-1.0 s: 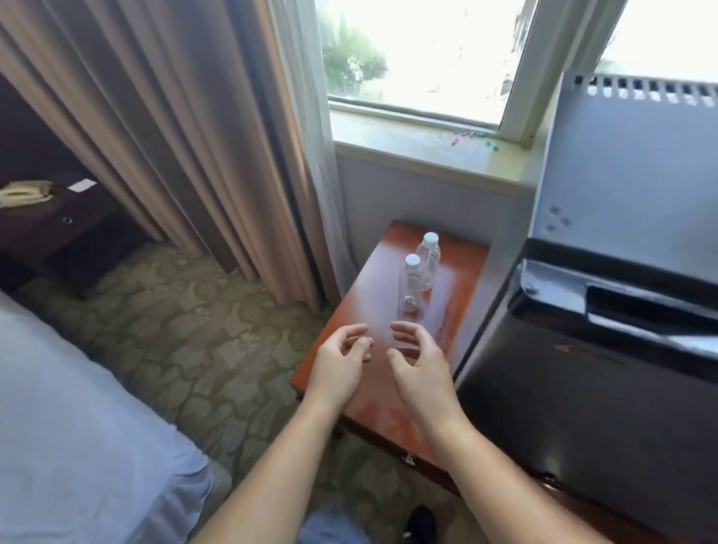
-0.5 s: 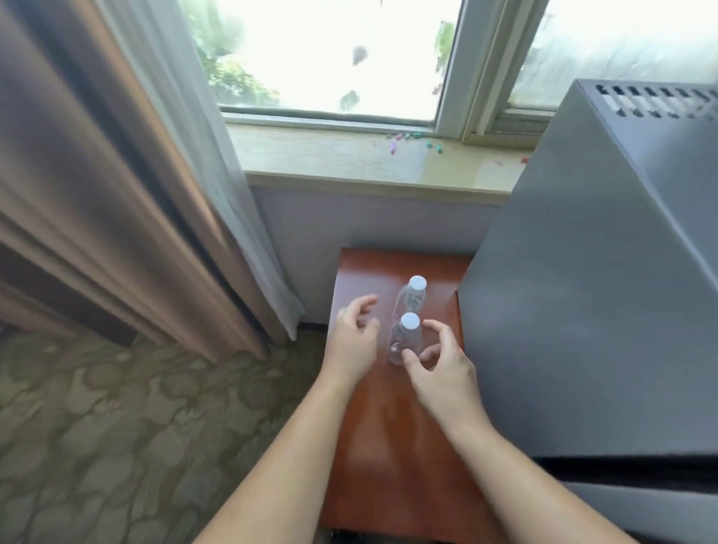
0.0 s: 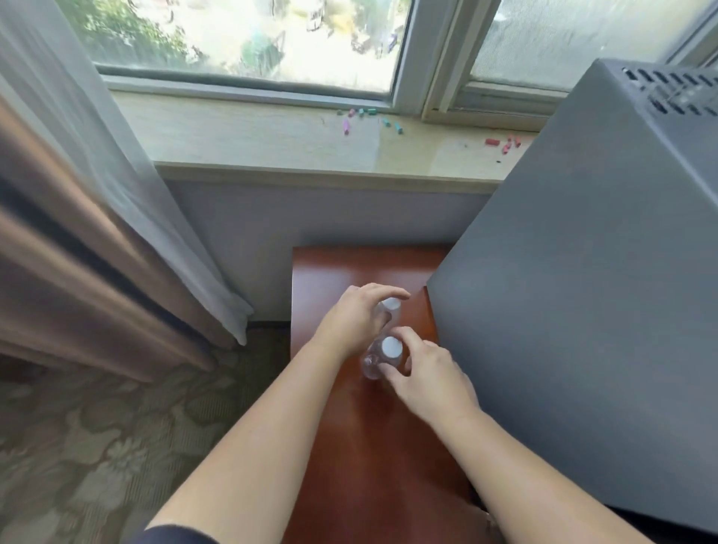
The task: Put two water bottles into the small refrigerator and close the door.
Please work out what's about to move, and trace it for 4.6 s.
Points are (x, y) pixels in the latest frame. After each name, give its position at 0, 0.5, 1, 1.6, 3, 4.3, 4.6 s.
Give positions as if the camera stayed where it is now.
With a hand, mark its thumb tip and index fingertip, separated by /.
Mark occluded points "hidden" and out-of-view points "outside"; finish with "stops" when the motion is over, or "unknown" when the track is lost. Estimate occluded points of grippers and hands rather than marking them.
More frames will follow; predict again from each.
clear water bottle with white cap: (381, 358) (443, 418) (547, 511) outside outside hidden hidden
clear water bottle with white cap: (384, 315) (399, 364) (490, 504) outside (612, 437) hidden hidden
black mini fridge door: (705, 525) (705, 525) (705, 525) outside outside stops
left hand: (379, 316)/(406, 298) (415, 365)/(425, 336) outside/(574, 499) outside (679, 470)/(674, 443) unknown
right hand: (380, 361)/(392, 335) (463, 419)/(485, 408) (602, 532)/(616, 495) outside outside unknown

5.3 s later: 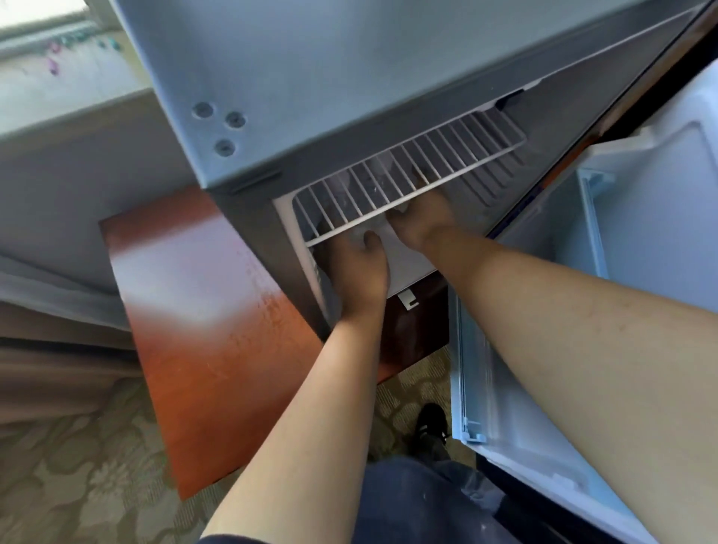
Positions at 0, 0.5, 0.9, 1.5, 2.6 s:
black mini fridge door: (606, 297) (606, 297) (606, 297) (609, 351) (473, 232)
left hand: (362, 230)/(330, 212) (422, 309)/(403, 275) outside/(675, 543) unknown
right hand: (388, 202)/(409, 173) (470, 281)/(480, 255) outside unknown

